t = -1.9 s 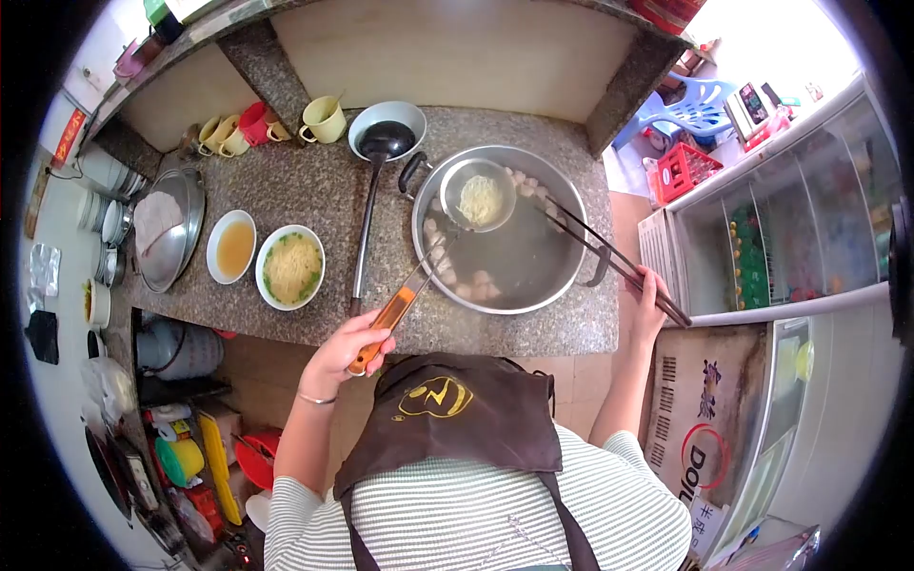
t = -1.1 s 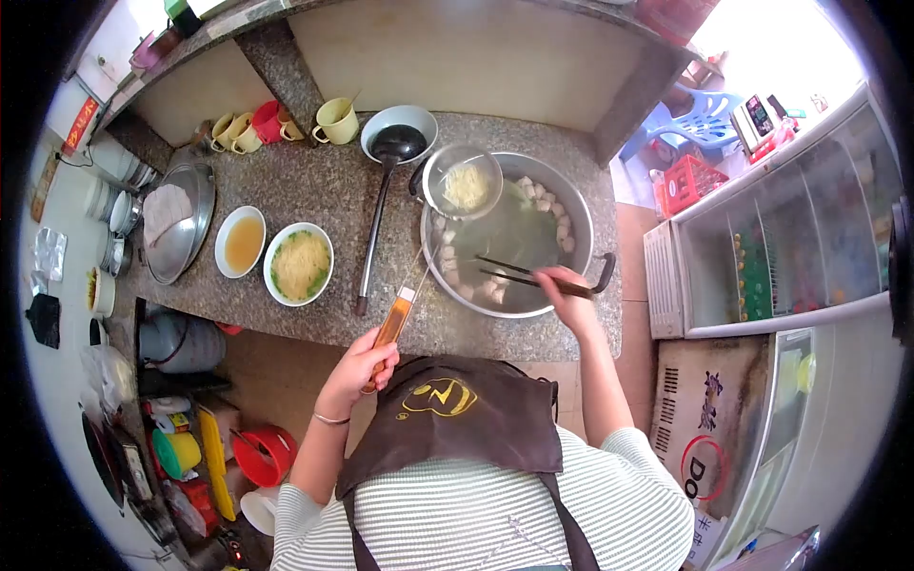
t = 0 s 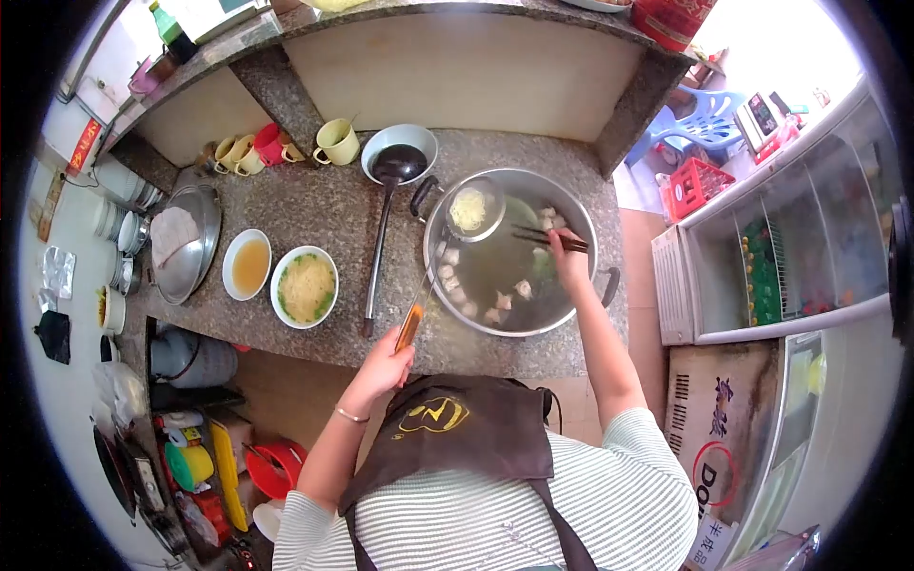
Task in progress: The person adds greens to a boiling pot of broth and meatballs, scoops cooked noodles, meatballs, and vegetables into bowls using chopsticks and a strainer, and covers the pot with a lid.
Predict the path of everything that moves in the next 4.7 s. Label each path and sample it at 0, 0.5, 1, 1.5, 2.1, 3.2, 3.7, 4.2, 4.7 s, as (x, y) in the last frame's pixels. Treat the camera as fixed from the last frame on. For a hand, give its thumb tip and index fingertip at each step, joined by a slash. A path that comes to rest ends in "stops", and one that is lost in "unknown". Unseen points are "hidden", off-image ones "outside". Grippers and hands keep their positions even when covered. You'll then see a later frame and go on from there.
mesh strainer with orange handle: (466, 217) (474, 234) (482, 226) (479, 239) (471, 235) (485, 218) (499, 253) (498, 254) (485, 256)
pair of long dark chopsticks: (550, 238) (562, 247) (578, 251) (559, 268) (573, 266) (627, 279) (611, 270) stops
clump of yellow noodles: (468, 210) (478, 216) (488, 223) (486, 232) (476, 231) (500, 209) (510, 248) (502, 252) (491, 251)
left hand: (414, 348)/(413, 341) (421, 316)/(421, 298) (422, 321)/(421, 322) (418, 319)/(419, 302) (420, 327)/(421, 322) (395, 377)/(404, 369) (420, 390)/(422, 388) (429, 379)/(428, 382) (426, 379)/(423, 381)
right hand: (553, 235)/(553, 235) (578, 245)/(573, 244) (601, 249)/(595, 248) (570, 265)/(568, 265) (582, 268)/(581, 265) (652, 287)/(644, 281) (642, 283)/(632, 280) (641, 286)/(632, 282) (636, 279)/(628, 273)

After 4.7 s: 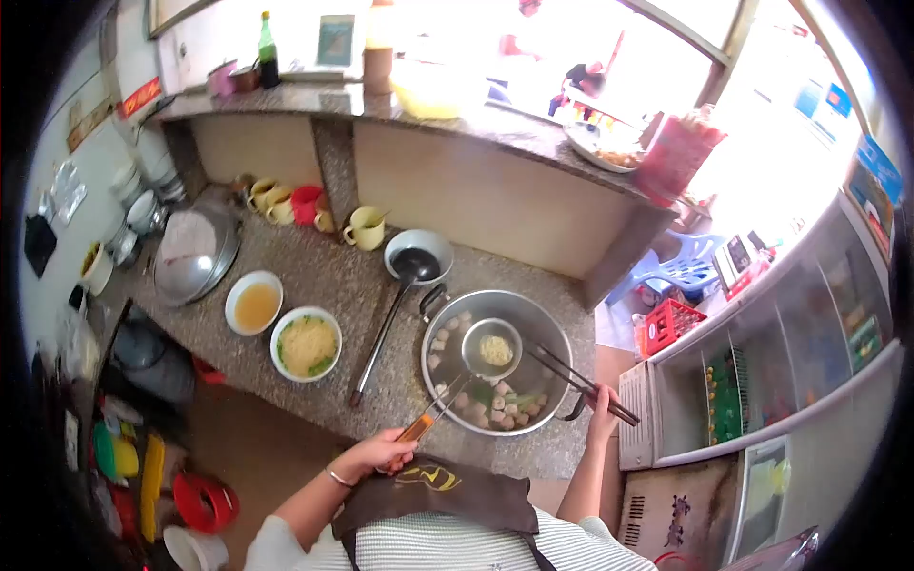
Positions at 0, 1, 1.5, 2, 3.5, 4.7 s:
mesh strainer with orange handle: (487, 354) (286, 332) (271, 326) (266, 328) (352, 269) (517, 368)
pair of long dark chopsticks: (583, 384) (446, 357) (380, 346) (384, 340) (407, 365) (384, 369)
clump of yellow noodles: (494, 350) (303, 337) (302, 343) (303, 345) (310, 342) (310, 342)
left hand: (416, 445)/(412, 448) (264, 462)/(252, 439) (255, 466)/(242, 443) (247, 461)/(236, 439) (308, 429)/(307, 414) (373, 445)/(375, 441)
right hand: (606, 389)/(599, 385) (498, 357)/(487, 360) (397, 343)/(392, 343) (402, 323)/(395, 330) (426, 418)/(417, 402) (527, 434)/(519, 431)

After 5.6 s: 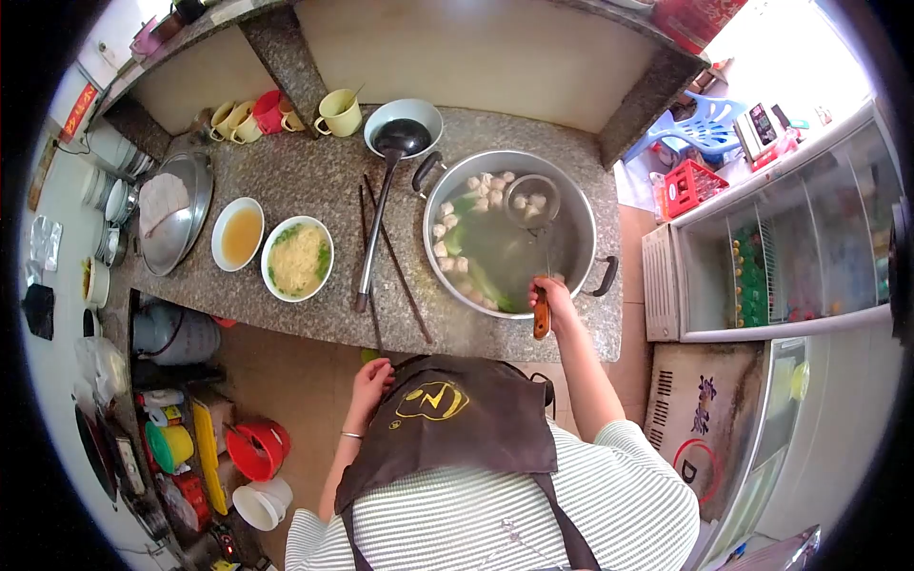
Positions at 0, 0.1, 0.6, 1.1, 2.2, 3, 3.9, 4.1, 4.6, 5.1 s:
mesh strainer with orange handle: (533, 206) (529, 204) (517, 199) (530, 210) (522, 249) (556, 226) (529, 230) (549, 227) (516, 235) (542, 224)
scoop of pale meatballs: (530, 204) (528, 205) (515, 200) (532, 214) (520, 250) (551, 224) (523, 226) (547, 223) (513, 232) (540, 219)
right hand: (537, 280)/(534, 279) (529, 276)/(526, 277) (528, 267)/(518, 265) (533, 277)/(532, 281) (571, 334)/(560, 333) (599, 299)/(603, 290) (599, 320)/(581, 317) (583, 308)/(577, 308) (561, 312)/(548, 311) (582, 326)/(578, 326)

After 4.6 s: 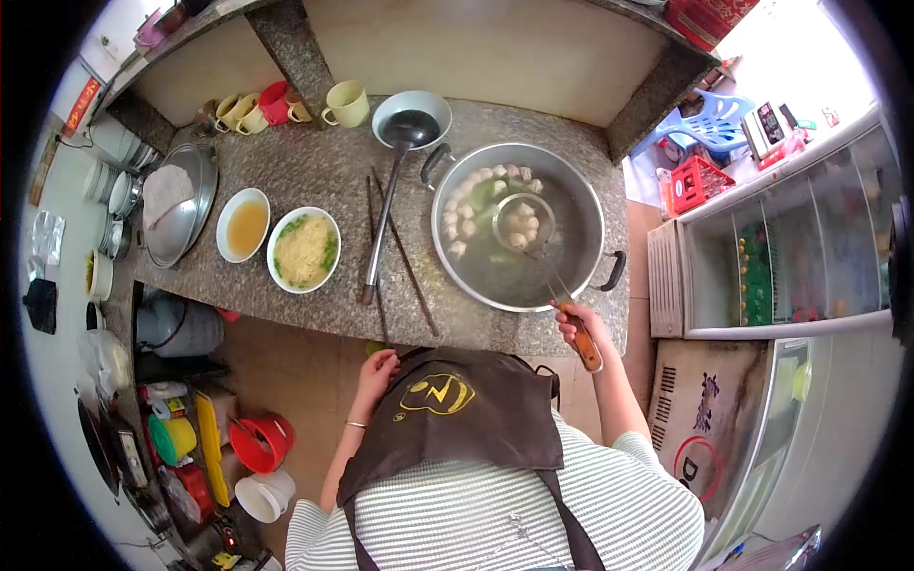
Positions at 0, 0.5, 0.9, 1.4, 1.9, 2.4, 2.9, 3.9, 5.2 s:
mesh strainer with orange handle: (526, 228) (551, 217) (543, 219) (492, 207) (272, 248) (253, 223) (338, 172) (500, 209) (564, 218)
scoop of pale meatballs: (521, 226) (548, 213) (537, 215) (505, 199) (310, 237) (307, 244) stops
left hand: (393, 357)/(394, 351) (399, 353)/(400, 347) (396, 354)/(396, 348) (359, 360)/(361, 355) (314, 371)/(317, 366) (303, 381)/(306, 376) (304, 380)/(307, 373) (352, 354)/(354, 348) (377, 369)/(377, 362)
right hand: (569, 306)/(556, 305) (590, 321)/(586, 321) (587, 313)/(572, 309) (532, 324)/(524, 311) (359, 350)/(365, 320) (335, 352)/(336, 319) (380, 341)/(397, 313) (511, 323)/(524, 308) (632, 304)/(636, 279)

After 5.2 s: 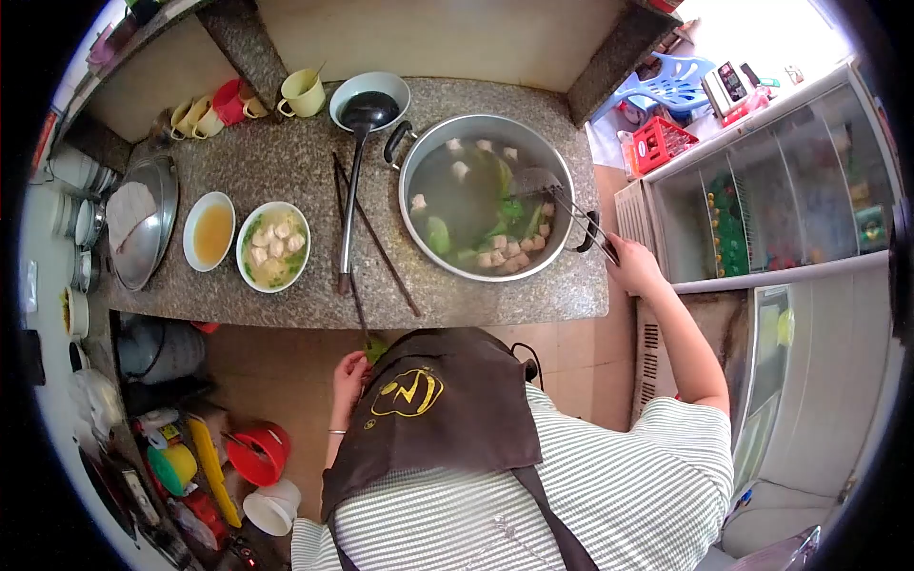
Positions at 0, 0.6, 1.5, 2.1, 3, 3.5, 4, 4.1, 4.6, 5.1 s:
mesh strainer with orange handle: (536, 183) (531, 212) (459, 215) (445, 195) (539, 210) (532, 180) (478, 163) (478, 167) (493, 169) (450, 199)
scoop of pale meatballs: (514, 248) (514, 248) (441, 218) (441, 191) (547, 203) (536, 177) (477, 159) (475, 161) (489, 163) (449, 194)
left hand: (365, 359)/(363, 352) (369, 363)/(367, 357) (368, 362)/(366, 358) (370, 363)/(368, 357) (373, 358)/(371, 352) (373, 361)/(371, 355) (375, 366)/(372, 361) (374, 369)/(371, 363) (369, 361)/(367, 356) (128, 525)/(186, 519)
right hand: (614, 261)/(614, 237) (626, 263)/(620, 245) (536, 275)/(525, 282) (488, 268)/(483, 275) (561, 264)/(546, 259) (533, 227)/(527, 234) (509, 226)/(498, 229) (514, 236)/(498, 236) (551, 274)/(530, 271) (507, 288)/(489, 285)

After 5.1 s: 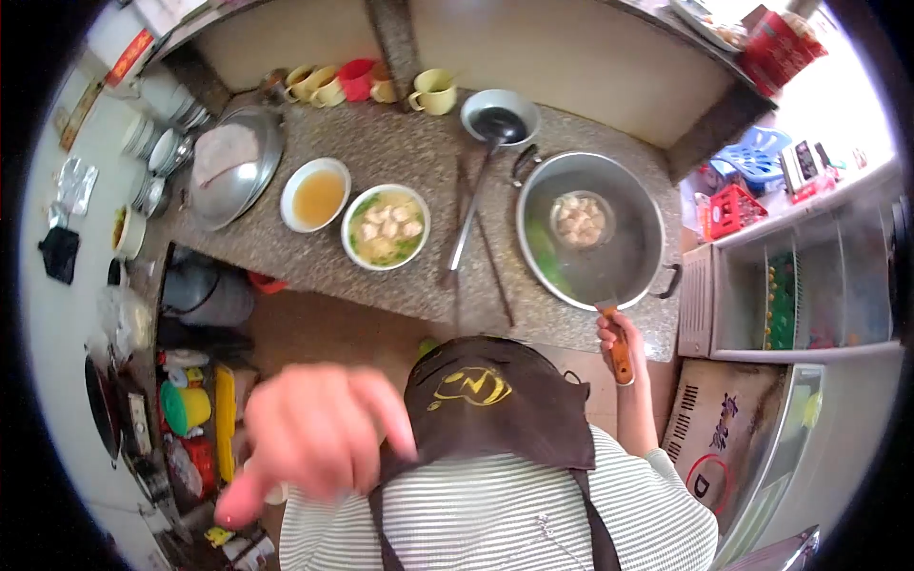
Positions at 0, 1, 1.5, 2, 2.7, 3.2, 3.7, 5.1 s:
mesh strainer with orange handle: (581, 224) (524, 214) (277, 199) (268, 168) (636, 240) (608, 249) (620, 218) (613, 227)
scoop of pale meatballs: (578, 220) (547, 207) (318, 183) (317, 197) stops
leafy greens: hidden hidden hidden hidden (587, 223) (587, 223) (608, 212) (608, 224)
left hand: (228, 486)/(315, 480) (105, 471)/(121, 484) (141, 397)/(169, 398) (214, 366)/(228, 364) (355, 308)/(358, 313) (409, 323)/(411, 327) (423, 328)/(426, 330) (388, 328)/(390, 329)
right hand: (615, 313)/(598, 307) (540, 318)/(532, 306) (342, 275)/(344, 275) (342, 267)/(346, 233) (595, 317)/(601, 311) (618, 287)/(613, 293) (636, 274)/(622, 269) (633, 308)/(623, 307)

